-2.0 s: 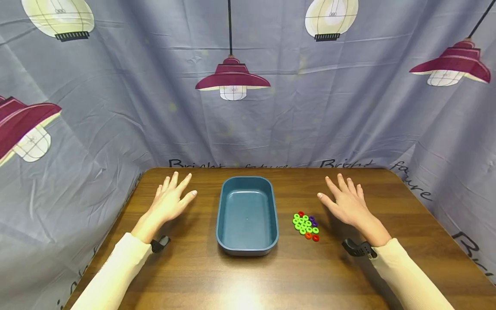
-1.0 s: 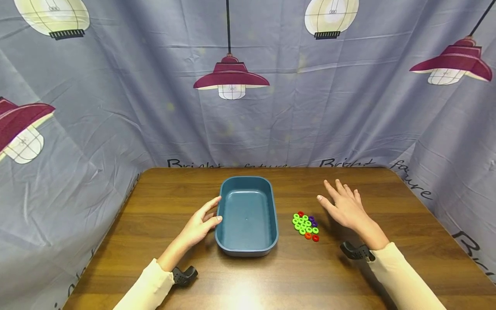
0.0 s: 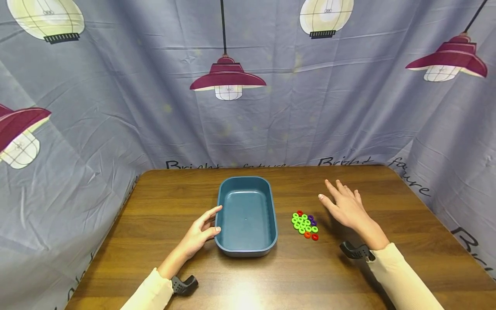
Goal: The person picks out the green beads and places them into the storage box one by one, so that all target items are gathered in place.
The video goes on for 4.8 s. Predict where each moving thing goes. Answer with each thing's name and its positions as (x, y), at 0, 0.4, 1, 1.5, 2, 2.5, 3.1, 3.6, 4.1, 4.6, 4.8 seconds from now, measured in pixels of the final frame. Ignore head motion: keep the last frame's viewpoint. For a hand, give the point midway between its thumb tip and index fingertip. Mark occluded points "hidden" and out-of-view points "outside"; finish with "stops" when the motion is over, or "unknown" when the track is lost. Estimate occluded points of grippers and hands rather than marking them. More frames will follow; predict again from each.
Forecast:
green ring bead: (305, 217) (305, 217) (305, 217) (305, 217) (305, 217) (305, 217) (304, 217) (305, 216) (306, 214) (304, 205) (300, 203)

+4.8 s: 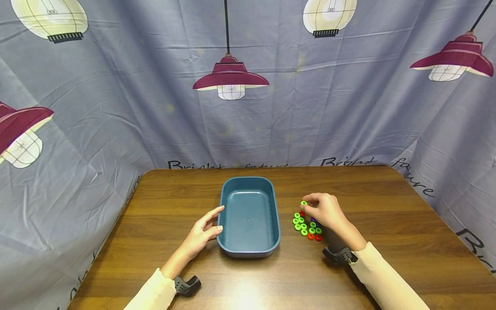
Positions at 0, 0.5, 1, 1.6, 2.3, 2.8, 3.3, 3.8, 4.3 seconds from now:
green ring bead: (303, 203) (287, 200) (262, 205) (239, 219) (227, 229) (230, 236) (232, 239) stops
right hand: (307, 205) (290, 202) (265, 207) (241, 221) (230, 232) (234, 240) (237, 244) stops

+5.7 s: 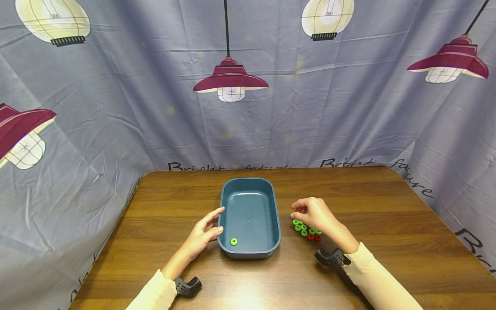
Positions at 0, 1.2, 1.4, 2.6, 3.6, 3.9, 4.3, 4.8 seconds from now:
green ring bead: (300, 222) (300, 222) (300, 222) (301, 218) (278, 204) (263, 206) (248, 213) (239, 221)
right hand: (297, 213) (306, 221) (307, 220) (305, 220) (282, 206) (267, 209) (251, 215) (242, 223)

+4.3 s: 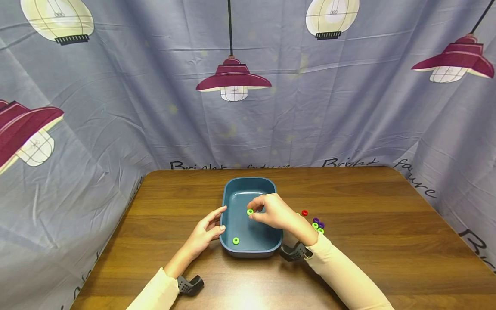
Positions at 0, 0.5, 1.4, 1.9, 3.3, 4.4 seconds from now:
green ring bead: (250, 212) (241, 220) (237, 229) (240, 233) stops
right hand: (253, 214) (244, 223) (241, 233) (245, 238) (246, 241) (266, 204)

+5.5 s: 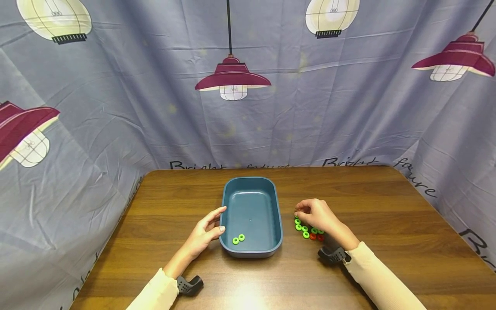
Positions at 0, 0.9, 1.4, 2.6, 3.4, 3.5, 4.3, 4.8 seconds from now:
green ring bead: (297, 215) (296, 214) (297, 214) (291, 205) (267, 203) (263, 205) (242, 221) (242, 225)
right hand: (301, 213) (302, 216) (302, 217) (294, 207) (270, 205) (266, 207) (246, 224) (246, 227)

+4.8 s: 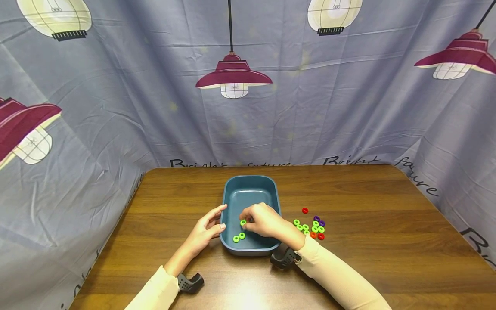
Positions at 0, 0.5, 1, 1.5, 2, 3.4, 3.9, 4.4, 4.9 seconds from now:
right hand: (247, 226) (249, 229) (250, 233) (251, 236) (251, 236) (291, 206) (304, 211) (304, 216) (300, 225)

